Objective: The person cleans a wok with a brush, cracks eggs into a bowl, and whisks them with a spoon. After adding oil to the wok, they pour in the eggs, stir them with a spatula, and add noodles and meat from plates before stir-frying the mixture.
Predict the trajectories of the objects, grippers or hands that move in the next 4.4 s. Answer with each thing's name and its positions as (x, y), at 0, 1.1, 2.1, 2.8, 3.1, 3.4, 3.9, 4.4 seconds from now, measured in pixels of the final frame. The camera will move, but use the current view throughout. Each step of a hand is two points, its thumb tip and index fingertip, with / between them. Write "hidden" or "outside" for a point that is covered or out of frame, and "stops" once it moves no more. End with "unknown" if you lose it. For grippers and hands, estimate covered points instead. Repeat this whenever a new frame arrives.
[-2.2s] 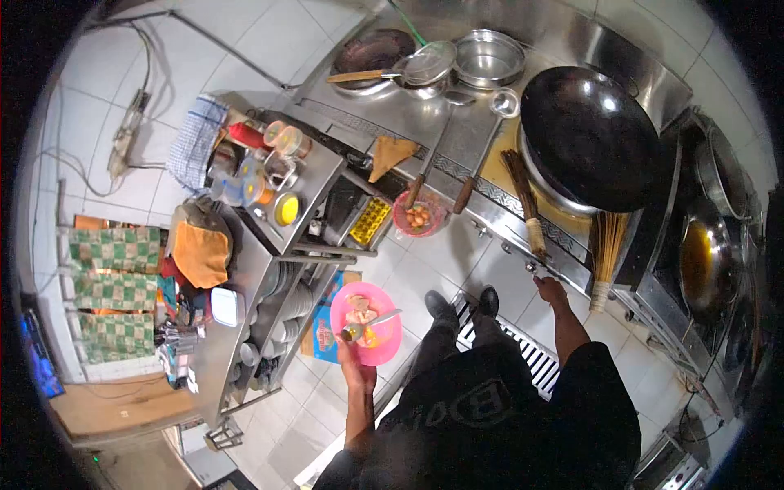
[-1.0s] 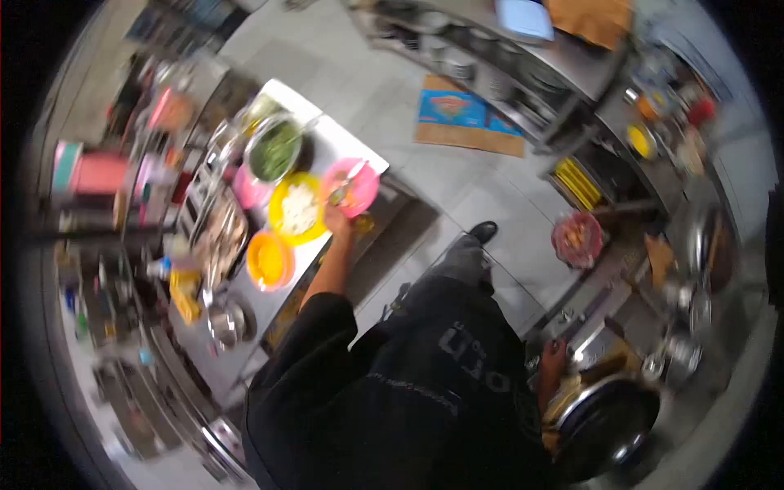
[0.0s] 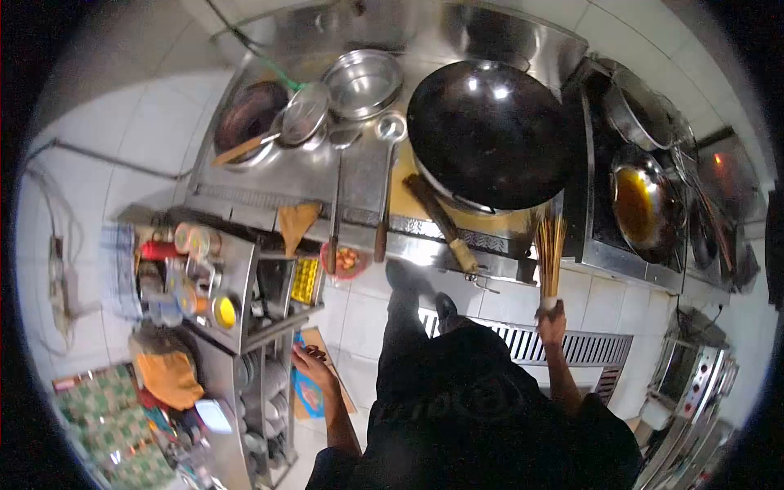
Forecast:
light bamboo wok brush: (550, 260) (514, 126) (511, 148) (540, 105) (549, 98) (586, 205) (539, 248) (538, 247)
left hand: (295, 343)/(302, 339) (485, 215)/(479, 211) (483, 217)/(481, 213) (489, 211)/(485, 210) (490, 209)/(486, 207) (469, 221)/(470, 202) (431, 249)/(422, 238) (382, 267)/(376, 250)
right hand: (544, 305)/(547, 298) (527, 133)/(529, 123) (524, 149)/(531, 148) (551, 120)/(558, 117) (565, 113)/(569, 94) (595, 238)/(617, 218) (538, 277)/(547, 260) (520, 266)/(541, 252)

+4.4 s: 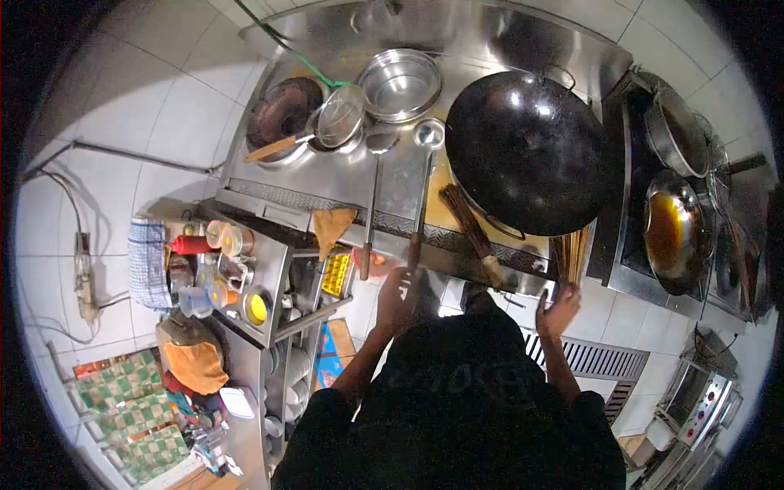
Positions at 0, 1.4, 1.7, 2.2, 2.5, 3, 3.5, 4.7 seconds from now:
dark bamboo wok brush: (472, 233) (569, 128) (551, 128) (561, 111) (563, 115) (524, 149) (610, 220) (523, 258)
left hand: (415, 281)/(410, 264) (532, 246)/(530, 229) (525, 243)/(528, 224) (518, 246)/(529, 222) (520, 246)/(534, 222) (521, 246)/(532, 224) (465, 257)/(463, 235) (286, 149)/(274, 132)
right hand: (548, 288)/(569, 276) (582, 153)/(584, 147) (578, 139)/(578, 138) (575, 135)/(575, 128) (570, 148)/(572, 143) (542, 172)/(539, 166) (605, 264)/(624, 241) (526, 293)/(546, 276)

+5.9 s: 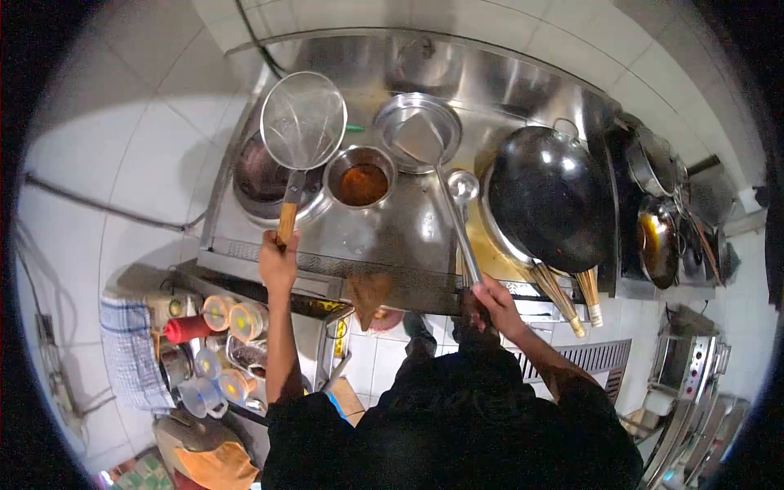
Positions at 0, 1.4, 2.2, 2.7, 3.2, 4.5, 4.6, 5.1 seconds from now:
mesh strainer with wooden handle: (300, 137) (297, 165) (355, 173) stops
long metal wok spatula: (452, 208) (410, 214) (606, 226) (595, 256) (599, 222) (640, 237) (634, 234) (574, 191)
left hand: (299, 229)/(285, 235) (312, 249)/(297, 253) (363, 238)/(346, 238) (365, 258)/(333, 252) (580, 277)/(574, 268) (575, 280)/(571, 272) (590, 278)/(586, 268) (513, 339)/(508, 333)
right hand: (478, 283)/(468, 280) (445, 255)/(438, 240) (621, 269)/(623, 252) (616, 272)/(610, 271) (621, 244)/(619, 238) (668, 243)/(662, 235) (663, 241)/(656, 233) (616, 217)/(611, 206)

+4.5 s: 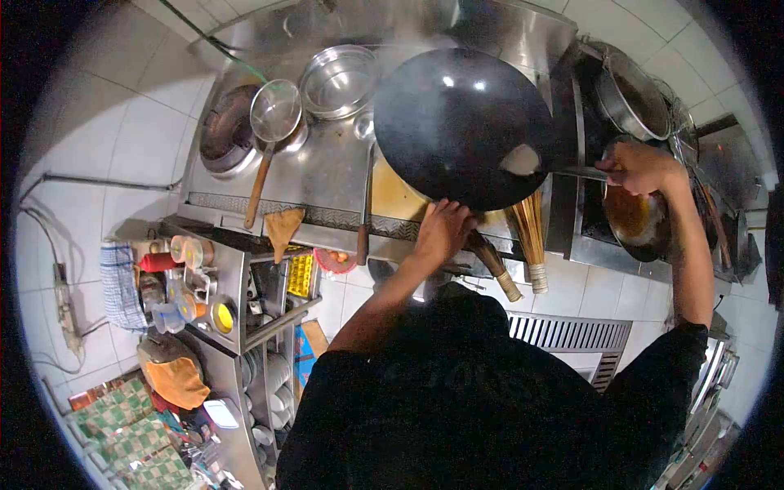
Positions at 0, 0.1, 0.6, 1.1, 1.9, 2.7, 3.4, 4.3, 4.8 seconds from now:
large black wok: (464, 130) (463, 129) (441, 128) stops
long metal wok spatula: (573, 170) (565, 166) (469, 113) (284, 96) (528, 145) (406, 62) (293, 123) (502, 174) (495, 182)
left hand: (471, 222)/(467, 212) (468, 216)/(461, 202) (422, 289)/(421, 282) (484, 279)/(480, 279) (479, 280)/(473, 280) (365, 356)/(364, 359) (338, 336)/(339, 337) (345, 355)/(344, 357) (280, 350)/(280, 349)
right hand: (614, 178)/(606, 168) (607, 176)/(598, 166) (523, 139)/(521, 127) (317, 84)/(309, 71) (588, 156)/(584, 146) (485, 83)/(472, 68) (339, 116)/(326, 101) (533, 224)/(534, 223) (214, 260)/(207, 247)

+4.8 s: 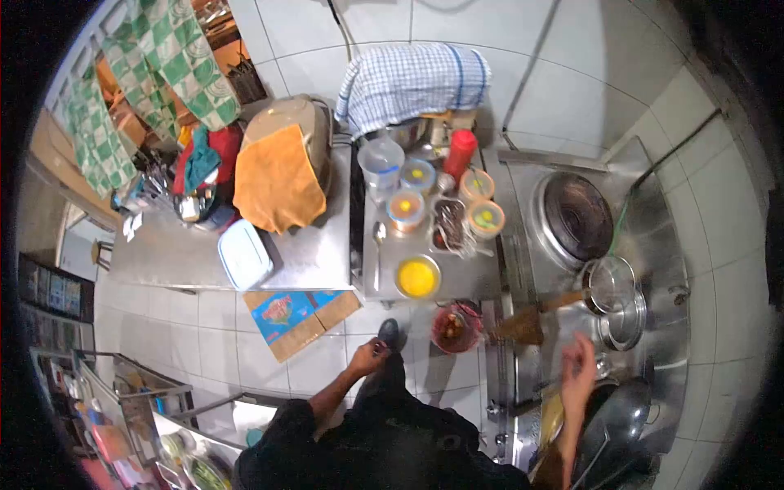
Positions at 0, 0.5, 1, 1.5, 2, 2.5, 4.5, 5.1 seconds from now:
clear plastic tub of minced garlic: (418, 176) (419, 169) (423, 150) (444, 240) (509, 347) (565, 408) (575, 421) (499, 318)
round blue-rimmed lid with yellow center: (418, 174) (419, 165) (422, 145) (456, 230) (574, 359) (614, 422) (607, 420) (513, 311)
small purple plastic spoon: hidden hidden hidden hidden (509, 347) (593, 434) (574, 420) hidden
left hand: (389, 349)/(384, 343) (331, 309)/(331, 308) (336, 288)/(335, 285) (416, 215)/(444, 221) (519, 318)/(532, 334) (577, 388)/(585, 395) (576, 397)/(586, 410) (482, 296)/(508, 303)
right hand: (568, 350)/(576, 334) (402, 184)/(413, 152) (413, 163)/(426, 128) (437, 250)/(472, 194) (583, 370)/(595, 359) (589, 440)/(598, 434) (589, 437)/(608, 418) (496, 333)/(518, 277)

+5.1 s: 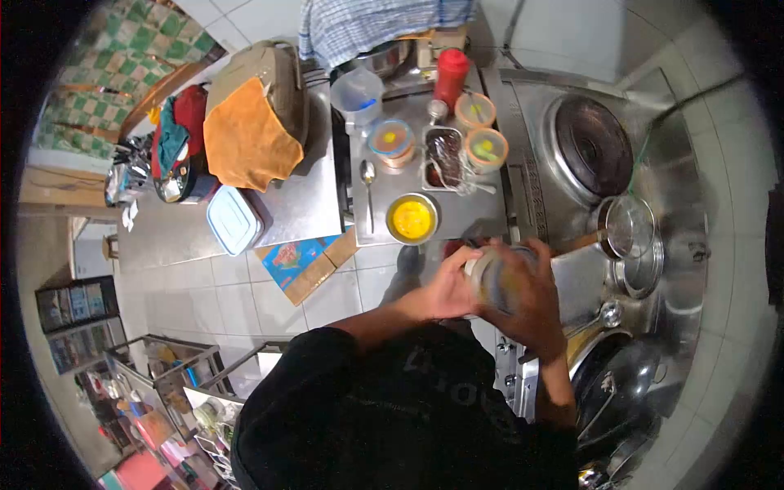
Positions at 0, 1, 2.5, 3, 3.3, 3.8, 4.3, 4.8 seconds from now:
long metal wok spatula: (597, 423) (597, 423) (597, 423) (597, 423) (597, 423) (580, 431) (602, 428) (606, 435)
clear plastic tub of minced garlic: (492, 281) (408, 94) hidden hidden hidden (411, 97) stops
round blue-rimmed lid with yellow center: (505, 281) (408, 90) hidden hidden hidden (410, 93) stops
small metal egg bowl: (413, 218) (408, 216) (631, 389) (673, 435) (636, 381) (508, 279) (409, 205) (412, 202)
left hand: (477, 249)/(509, 256) (392, 219)/(382, 200) (628, 382)/(646, 388) (675, 425)/(678, 443) (631, 375)/(634, 371) (484, 284)/(484, 276) (393, 214)/(393, 209) (393, 245)/(385, 243)
right hand: (487, 301)/(516, 234) (403, 112)/(406, 70) (444, 421)/(441, 421) (443, 418)/(439, 417) (480, 439)/(480, 436) (561, 453)/(553, 450) (592, 449)/(594, 442) (602, 447)/(602, 446)

